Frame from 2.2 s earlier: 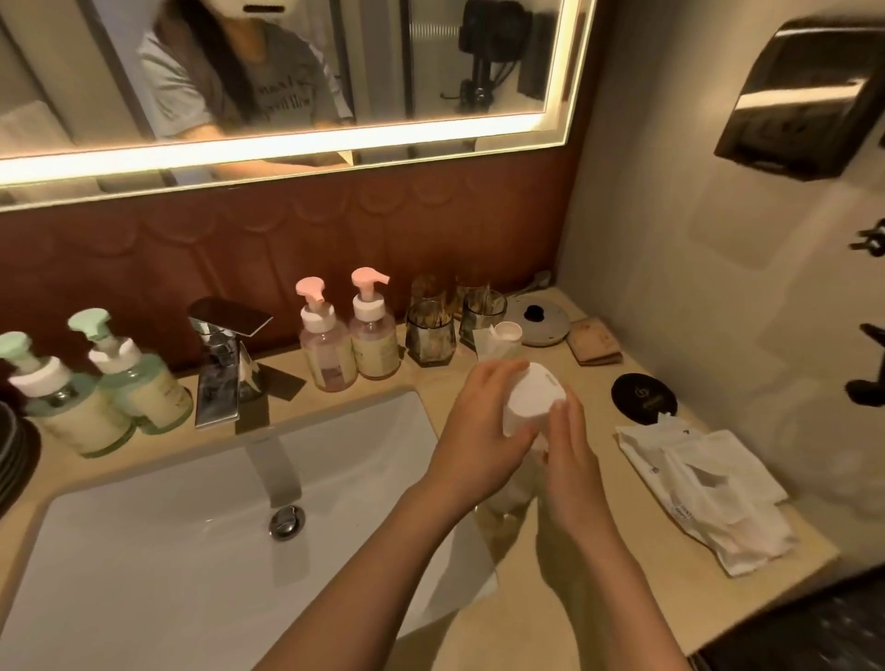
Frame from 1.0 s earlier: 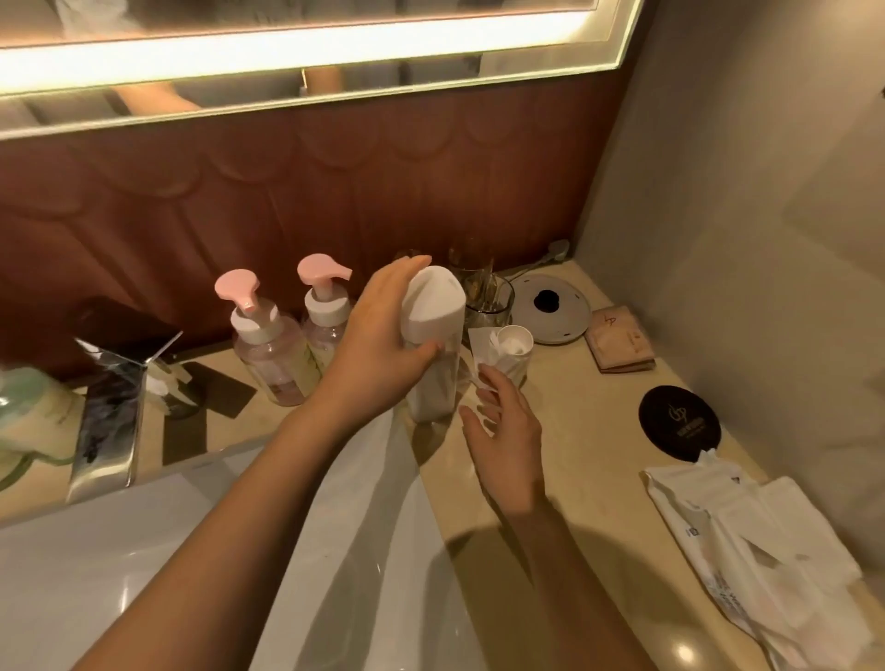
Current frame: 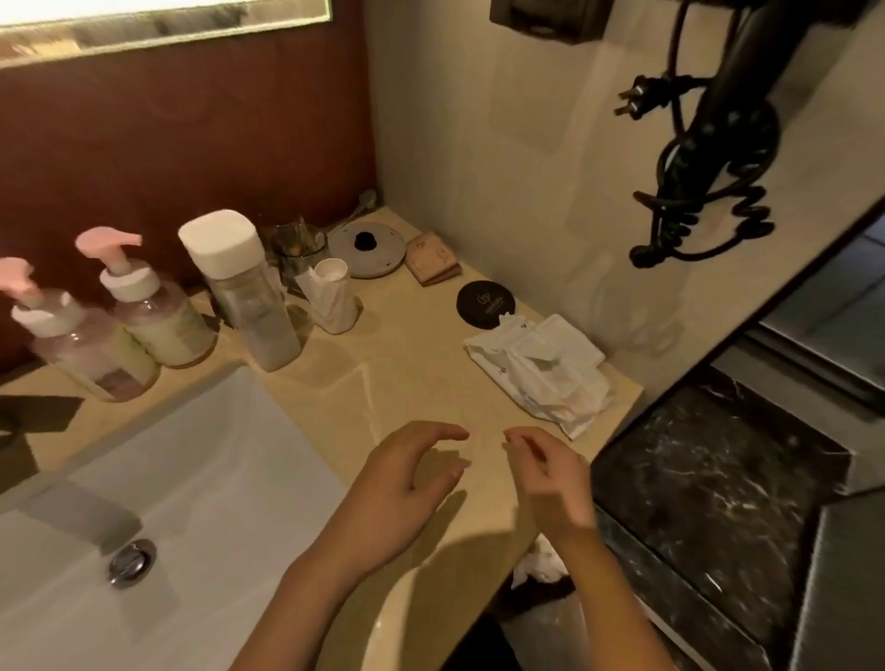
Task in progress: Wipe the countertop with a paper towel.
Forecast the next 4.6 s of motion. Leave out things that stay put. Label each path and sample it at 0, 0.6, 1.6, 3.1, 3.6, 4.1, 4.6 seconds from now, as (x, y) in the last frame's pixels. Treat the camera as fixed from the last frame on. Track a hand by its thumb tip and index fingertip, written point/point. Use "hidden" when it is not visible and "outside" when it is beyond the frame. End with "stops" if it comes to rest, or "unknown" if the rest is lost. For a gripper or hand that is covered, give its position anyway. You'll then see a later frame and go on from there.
white paper towel: hidden hidden hidden hidden (540, 355) (518, 371) (469, 490)
left hand: (463, 460)/(479, 432) (540, 382)/(538, 361) (546, 385)/(535, 344) (522, 379)/(512, 356) (522, 380)/(516, 361) (527, 387)/(512, 367) (451, 480)/(450, 472)
right hand: (514, 437)/(498, 433) (547, 364)/(530, 341) (544, 374)/(536, 366) (533, 356)/(544, 367) (555, 342)/(532, 343) (509, 375)/(530, 353) (448, 473)/(448, 478)

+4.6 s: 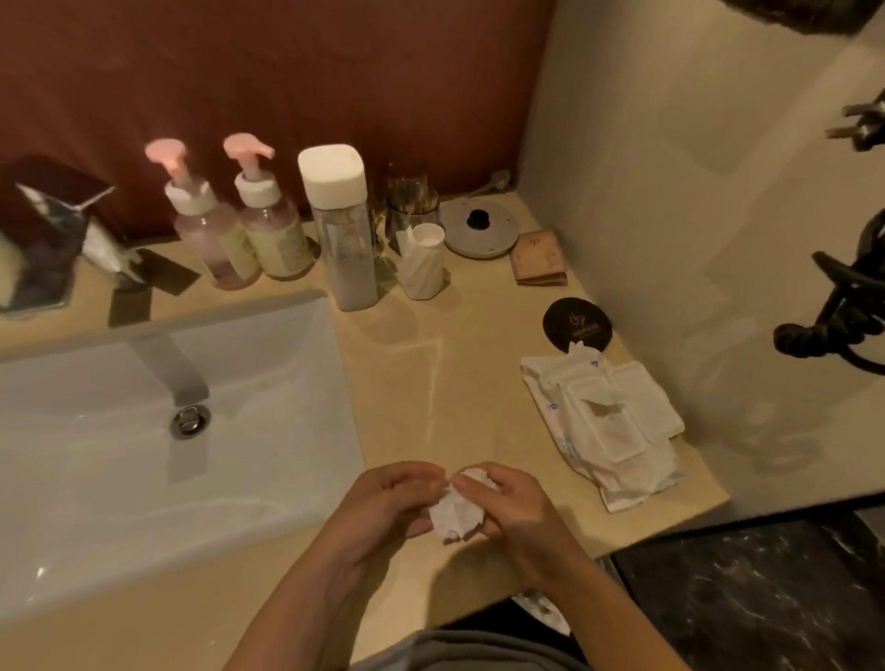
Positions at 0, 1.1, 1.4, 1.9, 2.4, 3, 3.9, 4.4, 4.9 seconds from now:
white paper towel: (459, 508) (419, 506) (427, 523) (421, 393) (411, 426) (385, 420) (385, 424) (384, 414) (401, 330)
left hand: (446, 488)/(451, 480) (393, 488)/(398, 461) (415, 494)/(428, 467) (337, 465)/(346, 441) (340, 473)/(350, 452) (329, 470)/(338, 448) (331, 487)/(343, 465) (320, 493)/(332, 470) (311, 487)/(322, 464)
right hand: (445, 480)/(445, 485) (435, 550)/(406, 497) (425, 501)/(405, 507) (418, 411)/(408, 383) (461, 433)/(460, 393) (386, 479)/(377, 427) (378, 485)/(362, 420) (391, 479)/(370, 427) (383, 372)/(386, 346)

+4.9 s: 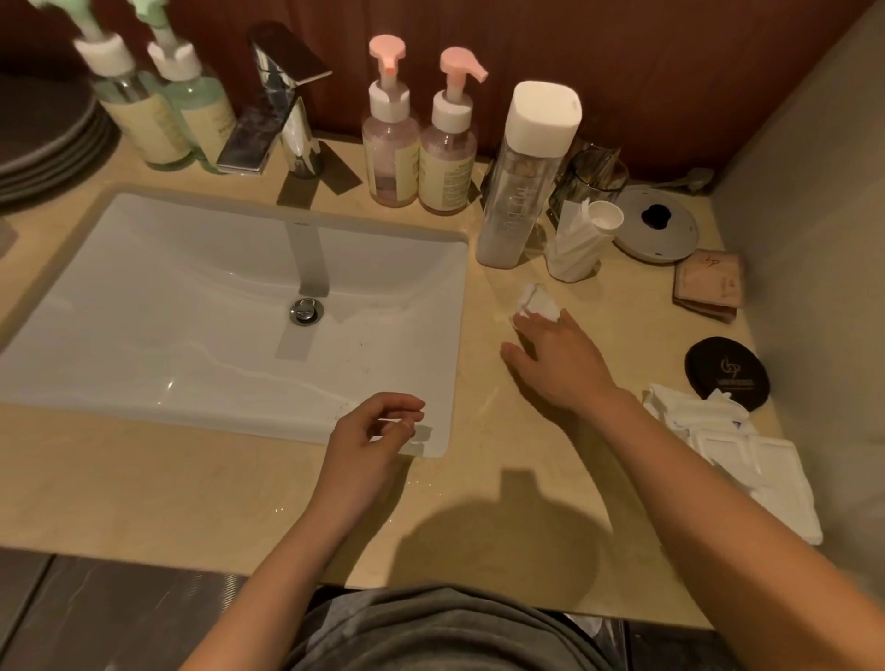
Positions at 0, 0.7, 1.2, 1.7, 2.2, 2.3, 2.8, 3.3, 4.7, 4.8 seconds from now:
white paper towel: (536, 306) (524, 400) (530, 332) (601, 365) (493, 363) (493, 390) (558, 293) (499, 405) (564, 413) (557, 405)
left hand: (407, 420)/(426, 405) (419, 424)/(440, 409) (418, 424)/(437, 408) (418, 419)/(439, 405) (419, 421)/(440, 408) (418, 420)/(439, 408) (404, 425)/(415, 409) (364, 408)/(379, 403) (330, 424)/(347, 423) (328, 431)/(344, 428)
right hand: (505, 340)/(514, 315) (507, 475)/(505, 413) (486, 385)/(502, 336) (558, 408)/(580, 361) (457, 432)/(472, 370) (467, 470)/(476, 404) (509, 324)/(533, 288) (502, 481)/(481, 424) (533, 461)/(539, 418) (511, 442)/(531, 402)

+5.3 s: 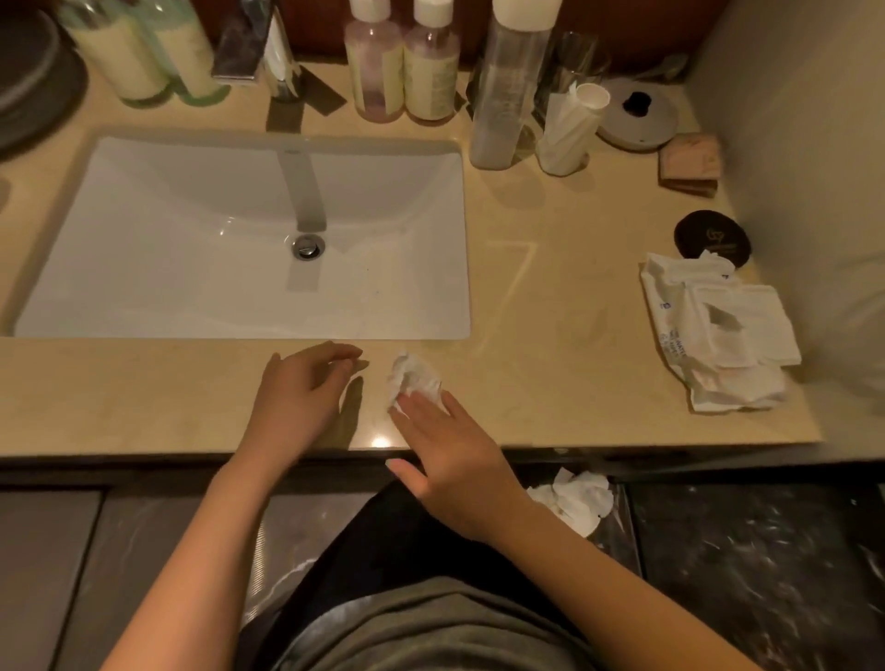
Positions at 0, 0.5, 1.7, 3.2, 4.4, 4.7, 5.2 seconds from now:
white paper towel: (413, 382) (566, 345) (414, 341) (568, 409) (533, 341) (442, 408) (537, 320)
left hand: (350, 353)/(367, 348) (301, 421)/(320, 408) (325, 339)/(340, 326) (358, 352)/(370, 342) (333, 391)/(333, 376) (297, 390)/(301, 371) (284, 324)/(299, 329)
right hand: (394, 462)/(401, 422) (525, 391)/(534, 349) (372, 396)/(391, 373) (551, 456)/(563, 406) (490, 377)/(522, 331) (432, 484)/(444, 419) (492, 350)/(536, 314)

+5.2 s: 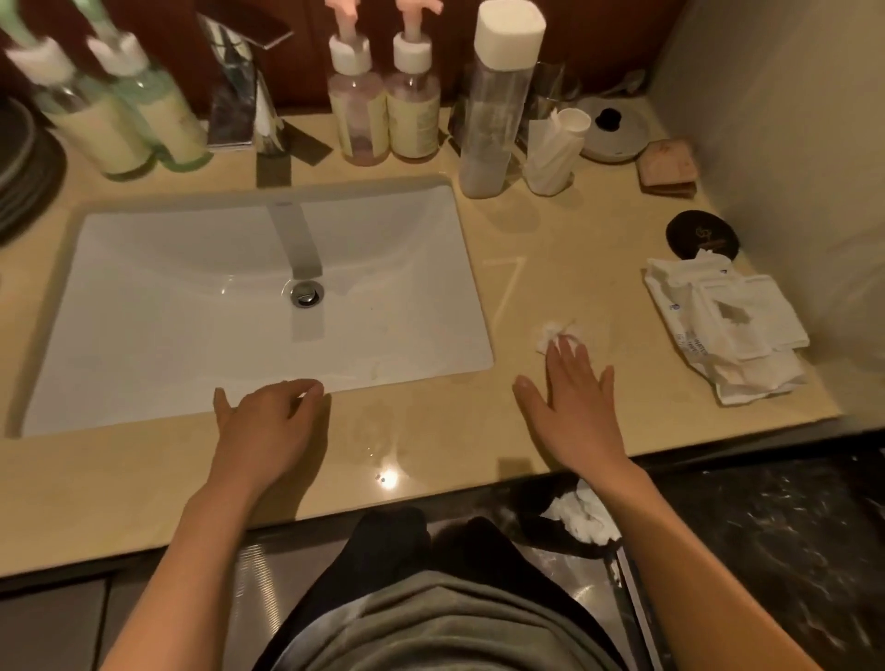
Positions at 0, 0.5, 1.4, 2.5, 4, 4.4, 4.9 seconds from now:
white paper towel: (557, 339) (433, 457) (369, 491) (357, 436) (114, 530) (288, 432) (34, 466)
left hand: (310, 379)/(322, 381) (292, 405)/(293, 381) (155, 555)/(97, 562) (147, 573)/(121, 575) outside outside outside
right hand: (520, 375)/(553, 333) (445, 516)/(432, 461) (393, 557)/(365, 492) (378, 494)/(358, 435) (167, 551)/(120, 527) (332, 469)/(294, 433) (73, 495)/(43, 462)

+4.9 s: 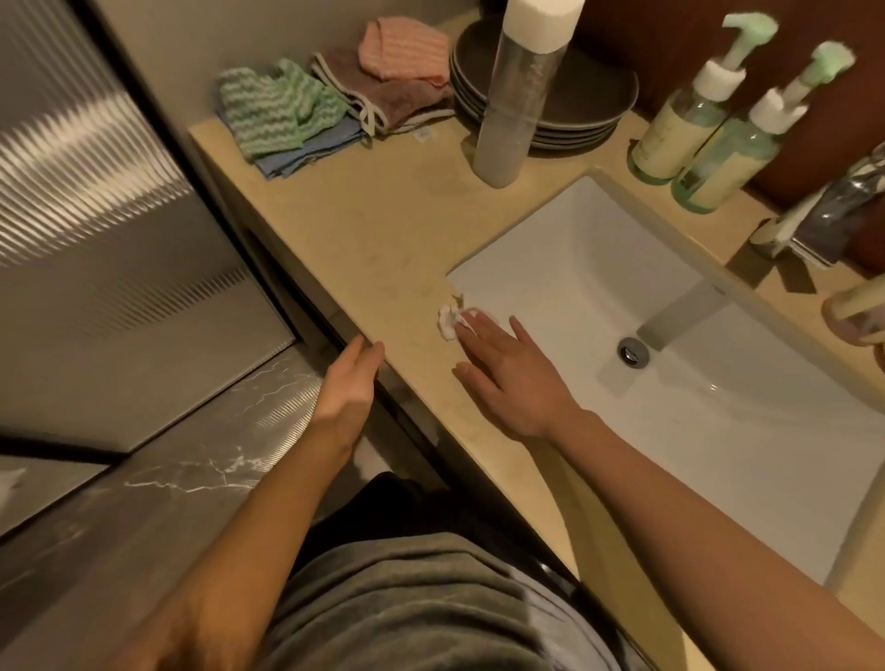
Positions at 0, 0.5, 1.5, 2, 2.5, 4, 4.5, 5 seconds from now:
white paper towel: (456, 320) (583, 451) (492, 391) (351, 268) (431, 352) (422, 224) (359, 289) (459, 220)
left hand: (383, 344)/(397, 339) (382, 332)/(359, 322) (320, 264)/(322, 269) (315, 260)/(312, 252) (330, 246)/(286, 257) (319, 227)/(272, 243) (319, 217)/(274, 228) (319, 228)/(272, 233)
right hand: (458, 361)/(455, 318) (609, 511)/(583, 456) (505, 444)/(492, 397) (356, 307)/(351, 272) (448, 397)/(435, 356) (417, 259)/(424, 224) (364, 330)/(356, 292) (449, 247)/(456, 224)

